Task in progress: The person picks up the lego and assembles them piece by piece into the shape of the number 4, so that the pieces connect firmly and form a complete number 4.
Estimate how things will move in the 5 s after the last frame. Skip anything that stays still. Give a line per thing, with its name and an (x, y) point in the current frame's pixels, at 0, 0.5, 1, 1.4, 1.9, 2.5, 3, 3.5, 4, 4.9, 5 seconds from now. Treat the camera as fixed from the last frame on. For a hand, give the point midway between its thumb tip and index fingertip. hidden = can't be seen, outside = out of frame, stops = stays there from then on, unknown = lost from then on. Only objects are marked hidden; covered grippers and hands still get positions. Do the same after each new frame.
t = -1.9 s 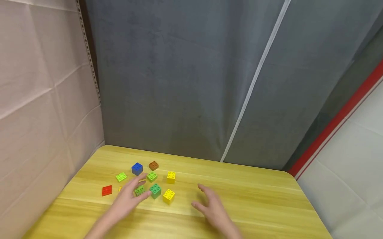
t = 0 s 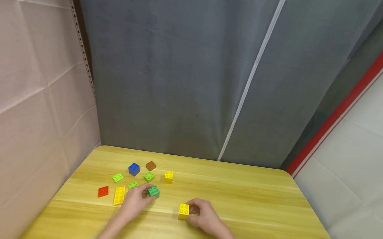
dark green square lego brick: (154, 192) (159, 195) (175, 201) (180, 206) (181, 205) stops
left hand: (153, 194) (159, 197) (177, 204) (182, 208) (183, 206) (185, 204) (185, 205) (187, 206) (187, 208) (181, 203) (178, 202)

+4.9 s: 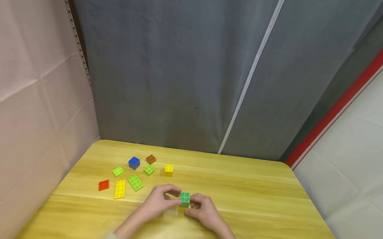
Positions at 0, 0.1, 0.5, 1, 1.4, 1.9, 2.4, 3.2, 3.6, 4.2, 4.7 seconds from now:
long yellow lego plate: (120, 189) (120, 189) (120, 189) (122, 189) (121, 188) (121, 186) (122, 185) (121, 185) (133, 185) (153, 192) (167, 190)
left hand: (181, 198) (179, 196) (158, 192) (124, 186) (123, 190) (123, 189) (120, 188) (122, 189) (134, 190) (154, 197) (169, 194)

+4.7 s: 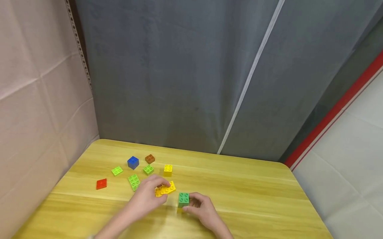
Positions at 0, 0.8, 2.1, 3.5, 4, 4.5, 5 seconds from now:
long yellow lego plate: (166, 189) (178, 196) (184, 196) (179, 197) stops
left hand: (168, 194) (181, 201) (185, 203) (170, 201) (165, 200) (147, 191) (135, 184)

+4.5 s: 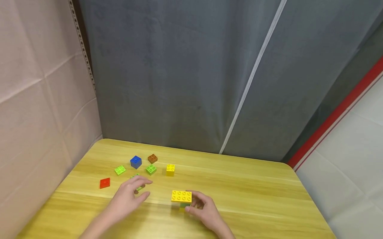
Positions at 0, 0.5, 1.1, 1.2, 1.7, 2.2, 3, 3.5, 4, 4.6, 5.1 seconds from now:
left hand: (150, 190) (138, 183) (141, 185) (141, 185) (141, 183) (142, 184) (147, 189) (147, 191) (145, 192) (147, 191) (148, 191)

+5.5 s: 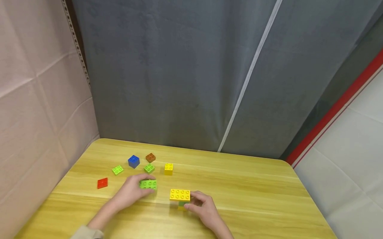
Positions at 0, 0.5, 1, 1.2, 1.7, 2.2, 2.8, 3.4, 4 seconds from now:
long lime green lego plate: (148, 185) (156, 184) (162, 186) (165, 189) (168, 191) stops
left hand: (154, 186) (163, 186) (170, 188) (172, 192) (176, 194) stops

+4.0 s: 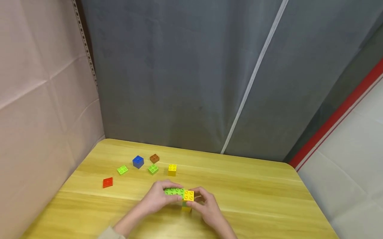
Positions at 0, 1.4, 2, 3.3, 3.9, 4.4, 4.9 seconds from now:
red square lego plate: (108, 183) (108, 183) (108, 182) (134, 189) (144, 195) (155, 198) (161, 199)
left hand: (182, 194) (110, 179) (107, 183) (133, 192) (145, 197) (156, 201) (161, 200)

